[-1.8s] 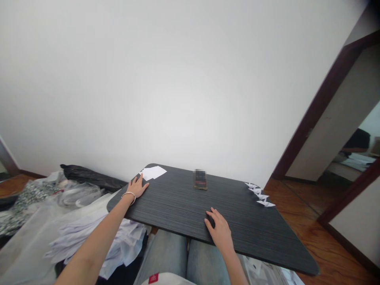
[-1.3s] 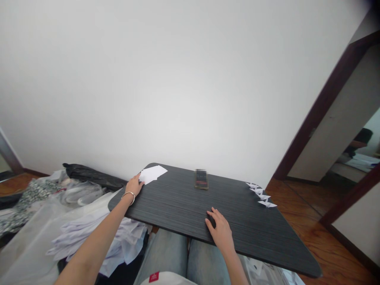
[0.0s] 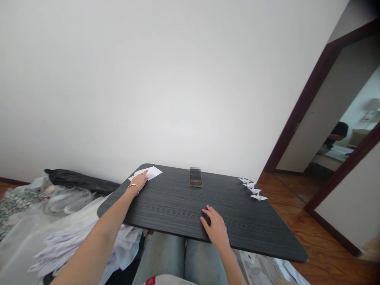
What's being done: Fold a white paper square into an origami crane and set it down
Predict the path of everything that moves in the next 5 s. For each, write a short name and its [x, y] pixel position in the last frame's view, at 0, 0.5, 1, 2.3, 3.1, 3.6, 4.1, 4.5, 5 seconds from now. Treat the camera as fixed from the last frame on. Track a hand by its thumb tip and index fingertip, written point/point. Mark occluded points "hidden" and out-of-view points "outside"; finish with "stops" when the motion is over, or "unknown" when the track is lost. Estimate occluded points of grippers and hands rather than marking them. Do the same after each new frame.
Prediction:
white paper square: hidden [145, 174] [145, 175] [192, 219] [192, 220] [195, 227] [199, 217] [199, 216] [202, 221]
right hand: [204, 218]/[203, 210] [205, 218]/[203, 211] [205, 218]/[203, 211] [209, 215]/[207, 208] [209, 215]/[207, 209] [205, 220]/[206, 208] [211, 218]/[212, 208] [211, 218]/[213, 209] [216, 224]/[218, 214]

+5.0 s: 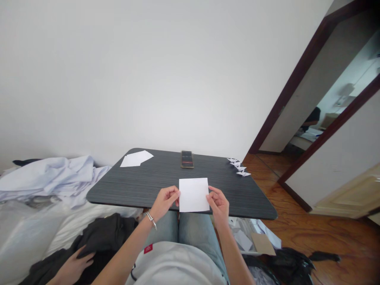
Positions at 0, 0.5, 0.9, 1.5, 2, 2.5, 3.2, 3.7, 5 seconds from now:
left hand: [182, 192]/[180, 200] [185, 197]/[184, 203] [182, 194]/[180, 201] [182, 193]/[182, 201] [179, 189]/[178, 197] [183, 192]/[180, 197] [183, 202]/[185, 203] [186, 199]/[178, 206] [187, 196]/[182, 186]
right hand: [207, 196]/[209, 188] [211, 198]/[211, 190] [213, 197]/[212, 189] [207, 197]/[211, 185] [208, 196]/[212, 183] [205, 204]/[199, 197] [200, 209]/[199, 204] [205, 199]/[202, 198] [204, 196]/[202, 201]

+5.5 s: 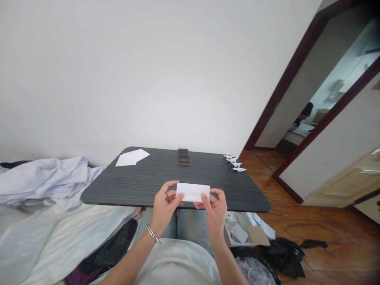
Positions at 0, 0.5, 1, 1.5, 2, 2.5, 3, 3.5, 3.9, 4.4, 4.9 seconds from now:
left hand: [185, 194]/[178, 184] [185, 193]/[178, 184] [185, 194]/[179, 184] [185, 194]/[182, 192] [187, 194]/[188, 200] [187, 194]/[188, 200] [187, 194]/[188, 200] [189, 196]/[189, 201] stops
right hand: [203, 193]/[210, 192] [203, 193]/[208, 186] [203, 193]/[206, 188] [201, 194]/[199, 193] [200, 194]/[198, 194] [200, 193]/[198, 193] [200, 193]/[198, 193] [200, 194]/[198, 194] [198, 194]/[196, 195] [191, 199]/[190, 200] [192, 199]/[191, 204]

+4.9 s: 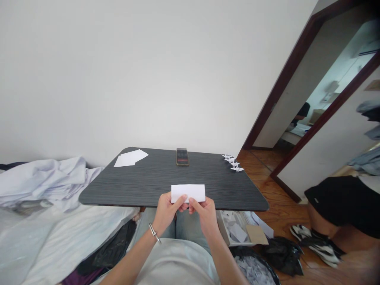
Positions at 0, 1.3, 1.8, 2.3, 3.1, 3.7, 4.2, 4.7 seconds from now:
white paper square: [188, 193] [186, 191] [190, 196] [190, 196] [197, 191] [189, 196] [185, 195] [178, 189]
left hand: [187, 196]/[186, 203] [184, 192]/[182, 206] [188, 198]/[186, 210] [191, 203]/[189, 210] [176, 193]/[175, 197] [187, 202]/[185, 208] [184, 200]/[181, 207] [179, 195]/[176, 204]
right hand: [190, 198]/[190, 203] [201, 194]/[202, 205] [190, 200]/[190, 208] [190, 200]/[191, 211] [197, 195]/[197, 207] [188, 204]/[187, 209] [190, 203]/[192, 208] [199, 197]/[200, 201]

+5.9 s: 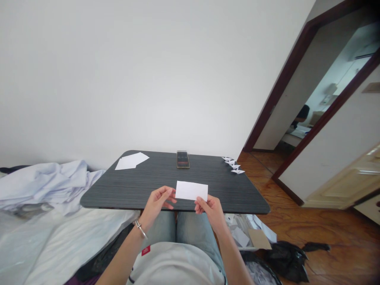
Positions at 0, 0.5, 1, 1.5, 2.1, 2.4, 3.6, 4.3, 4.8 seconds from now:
white paper square: [192, 191] [190, 192] [189, 192] [187, 194] [186, 189] [191, 194] [188, 194] [184, 196] [186, 200]
left hand: [173, 190]/[176, 194] [176, 190]/[179, 199] [177, 193]/[178, 198] [178, 201]/[178, 205] [175, 196]/[171, 203] [178, 198]/[175, 205] [178, 199]/[177, 209] [176, 195]/[170, 203] [178, 197]/[171, 205]
right hand: [198, 197]/[195, 204] [196, 198]/[193, 204] [196, 198]/[193, 204] [195, 198]/[194, 206] [199, 192]/[194, 190] [194, 196]/[190, 199] [199, 193]/[199, 201] [199, 194]/[197, 203] [208, 190]/[200, 199]

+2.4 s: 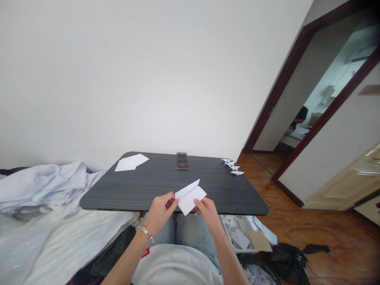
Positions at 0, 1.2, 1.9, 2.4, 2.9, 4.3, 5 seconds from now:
white paper square: [191, 196] [187, 196] [184, 198] [186, 202] [185, 203] [185, 203] [188, 205]
left hand: [178, 200]/[175, 207] [178, 201]/[177, 211] [176, 197]/[170, 206] [178, 199]/[171, 207] [177, 199]/[172, 206] [174, 196]/[170, 207] [171, 202]/[175, 190]
right hand: [193, 198]/[189, 201] [199, 195]/[199, 203] [199, 196]/[197, 205] [207, 192]/[200, 201] [203, 194]/[201, 203] stops

